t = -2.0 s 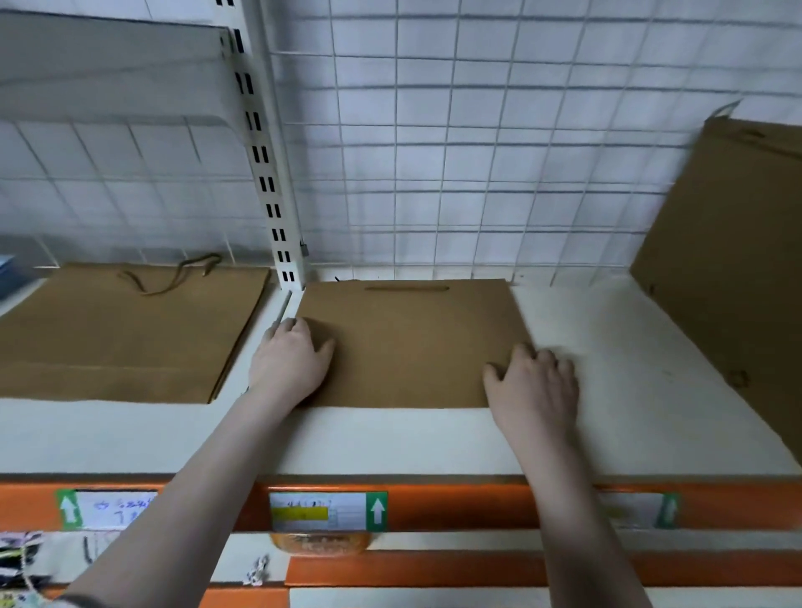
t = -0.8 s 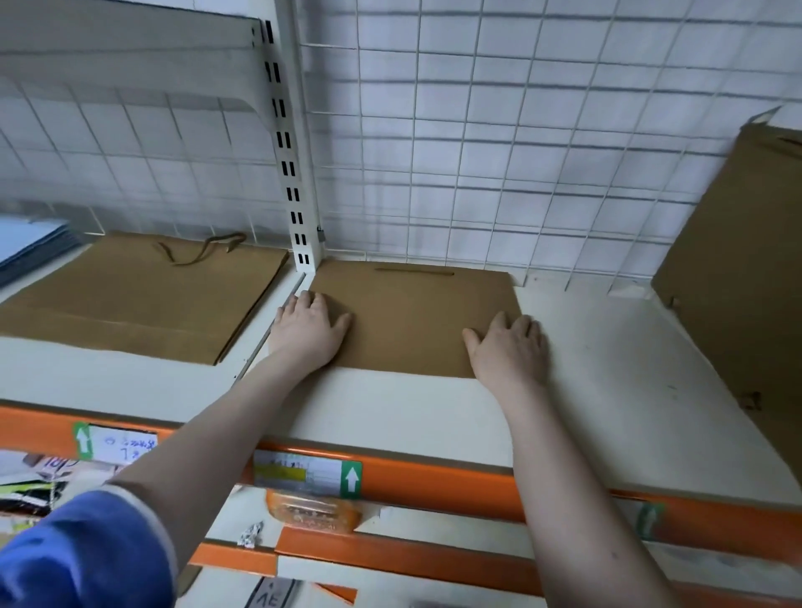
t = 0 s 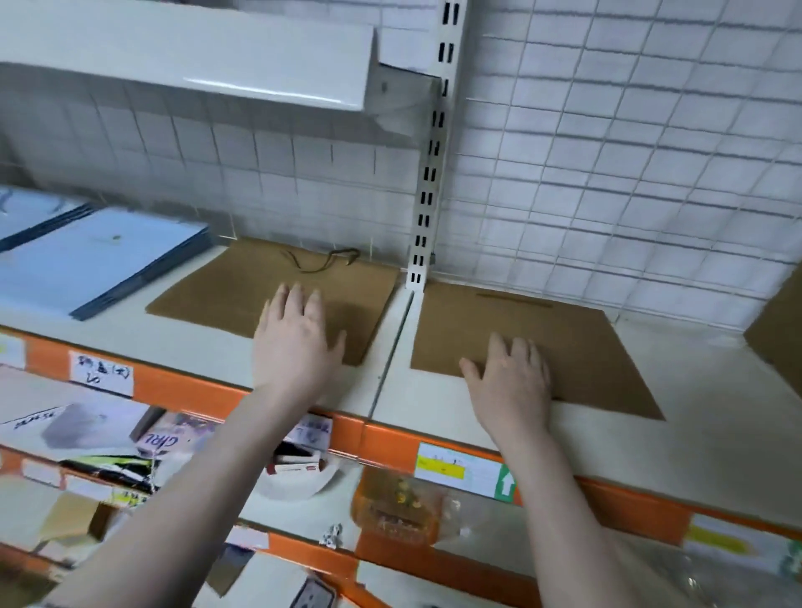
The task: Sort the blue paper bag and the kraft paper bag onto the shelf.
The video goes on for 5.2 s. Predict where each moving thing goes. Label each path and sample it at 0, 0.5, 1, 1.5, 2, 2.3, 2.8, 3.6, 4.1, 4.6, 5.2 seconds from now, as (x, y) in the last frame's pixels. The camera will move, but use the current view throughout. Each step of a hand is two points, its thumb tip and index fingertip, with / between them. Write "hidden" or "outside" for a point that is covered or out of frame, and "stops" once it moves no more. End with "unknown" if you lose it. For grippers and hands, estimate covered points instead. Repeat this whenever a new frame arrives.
kraft paper bag with cord handle: hidden outside outside outside outside outside outside outside outside outside (217, 292)
left hand: (344, 321)/(315, 279) outside outside outside outside outside outside outside outside outside (179, 257)/(171, 240)
right hand: (466, 357)/(494, 339) (86, 347)/(144, 306) outside outside outside outside outside outside outside (22, 291)/(71, 304) (276, 315)/(309, 328)

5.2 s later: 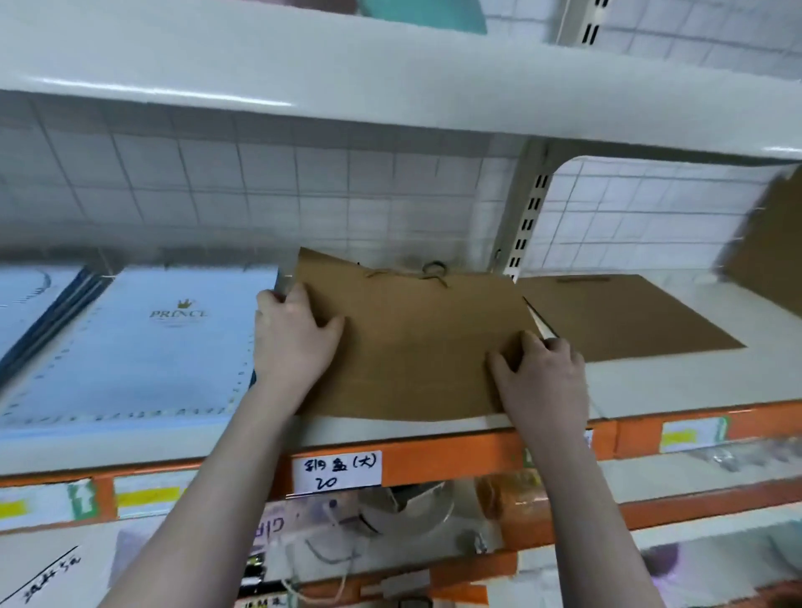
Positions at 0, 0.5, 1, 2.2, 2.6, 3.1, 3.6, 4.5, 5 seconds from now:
kraft paper bag with cord handle: (407, 341) (419, 338) (413, 339) (409, 329) (410, 328) (404, 322) (393, 306) stops
left hand: (340, 313)/(303, 294) (369, 320)/(340, 305) (363, 321)/(337, 318) (363, 324)/(332, 313) (365, 323)/(334, 315) (359, 313)/(330, 305) (355, 338)/(319, 319) outside unknown
right hand: (496, 348)/(520, 352) (511, 337)/(528, 338) (495, 326)/(514, 332) (467, 334)/(485, 298) (454, 373)/(451, 321) (447, 373)/(439, 325) (449, 361)/(452, 326) outside outside

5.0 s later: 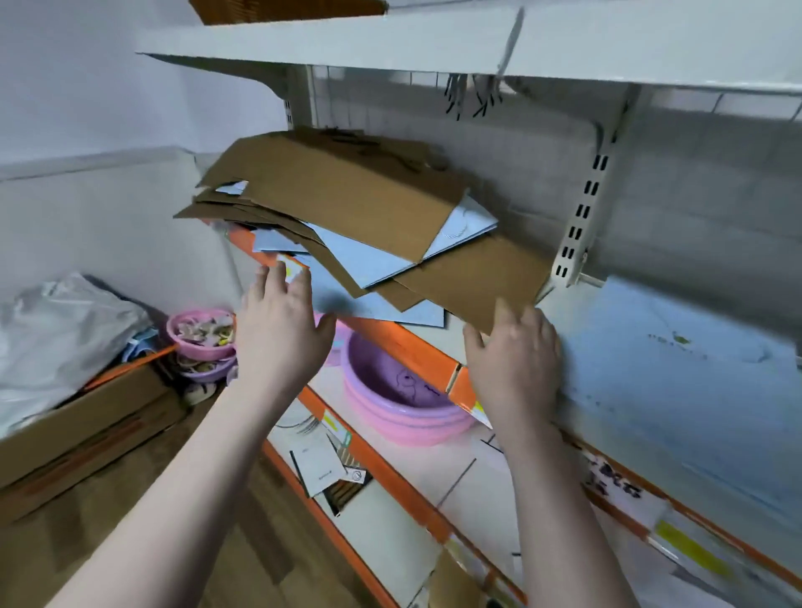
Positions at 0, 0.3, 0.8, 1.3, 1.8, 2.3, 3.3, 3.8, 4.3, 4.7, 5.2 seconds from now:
kraft paper bag with cord handle: (351, 197) (351, 197) (351, 195) (351, 192) (354, 211) (502, 334) outside hidden hidden hidden outside
left hand: (323, 312)/(298, 273) (302, 223)/(279, 194) (309, 178)/(293, 169) (318, 166)/(305, 135) (304, 170)/(297, 149) (438, 272)/(412, 245) outside outside outside outside outside
right hand: (471, 332)/(500, 315) (405, 249)/(431, 234) (375, 211)/(403, 208) (380, 215)/(433, 225) (421, 220)/(471, 221) (606, 375)/(658, 393) outside unknown

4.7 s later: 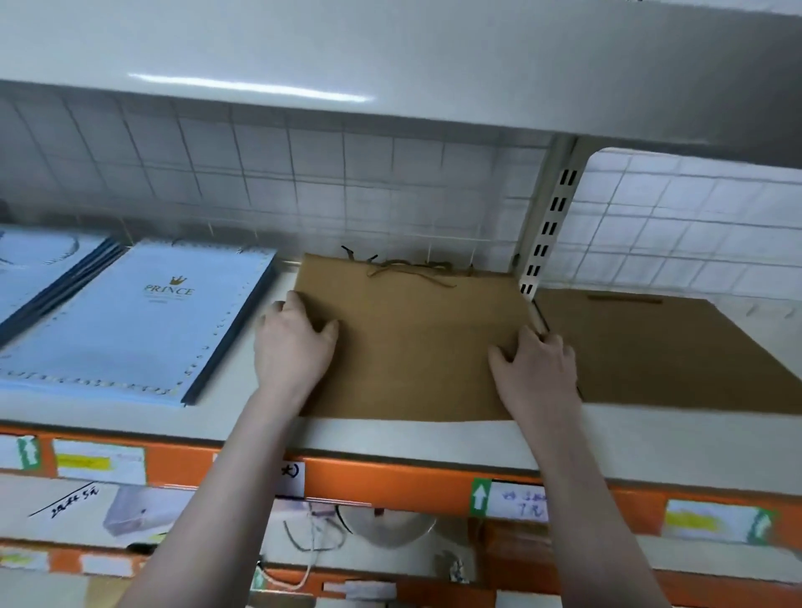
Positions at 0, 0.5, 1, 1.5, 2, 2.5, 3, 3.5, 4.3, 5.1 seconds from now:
kraft paper bag with cord handle: (411, 341) (410, 334) (412, 328) (340, 318) stops
left hand: (331, 318)/(298, 311) (330, 318)/(307, 317) (341, 303)/(314, 301) (296, 322)/(261, 296) outside outside outside outside outside outside
right hand: (496, 341)/(516, 340) (487, 335)/(510, 342) (480, 324)/(506, 327) (418, 341)/(448, 309) (179, 377)/(218, 337) outside outside outside outside outside

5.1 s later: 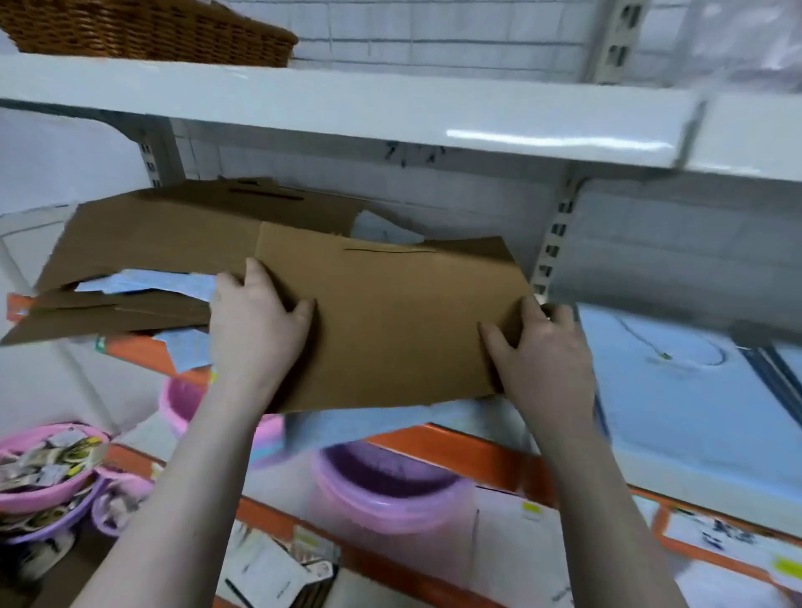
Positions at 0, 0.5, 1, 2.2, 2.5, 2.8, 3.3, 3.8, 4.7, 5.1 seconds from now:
kraft paper bag with flat handle: (391, 320) (761, 461) outside outside outside outside outside outside outside outside
left hand: (309, 296)/(250, 265) (639, 401)/(566, 354) outside/(784, 450) outside outside outside outside outside outside outside
right hand: (486, 318)/(522, 304) outside outside outside outside outside outside outside outside outside

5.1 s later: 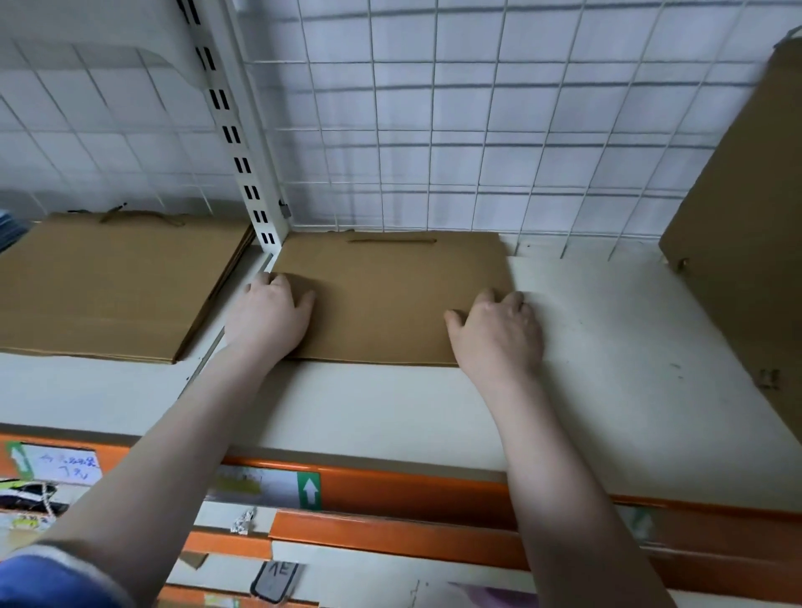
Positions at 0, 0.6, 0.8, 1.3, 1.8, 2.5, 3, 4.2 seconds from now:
left hand: (310, 288)/(279, 292) (82, 359)/(36, 318) outside outside outside outside outside outside
right hand: (452, 306)/(492, 300) (237, 370)/(283, 338) (4, 429)/(69, 368) outside outside outside outside outside

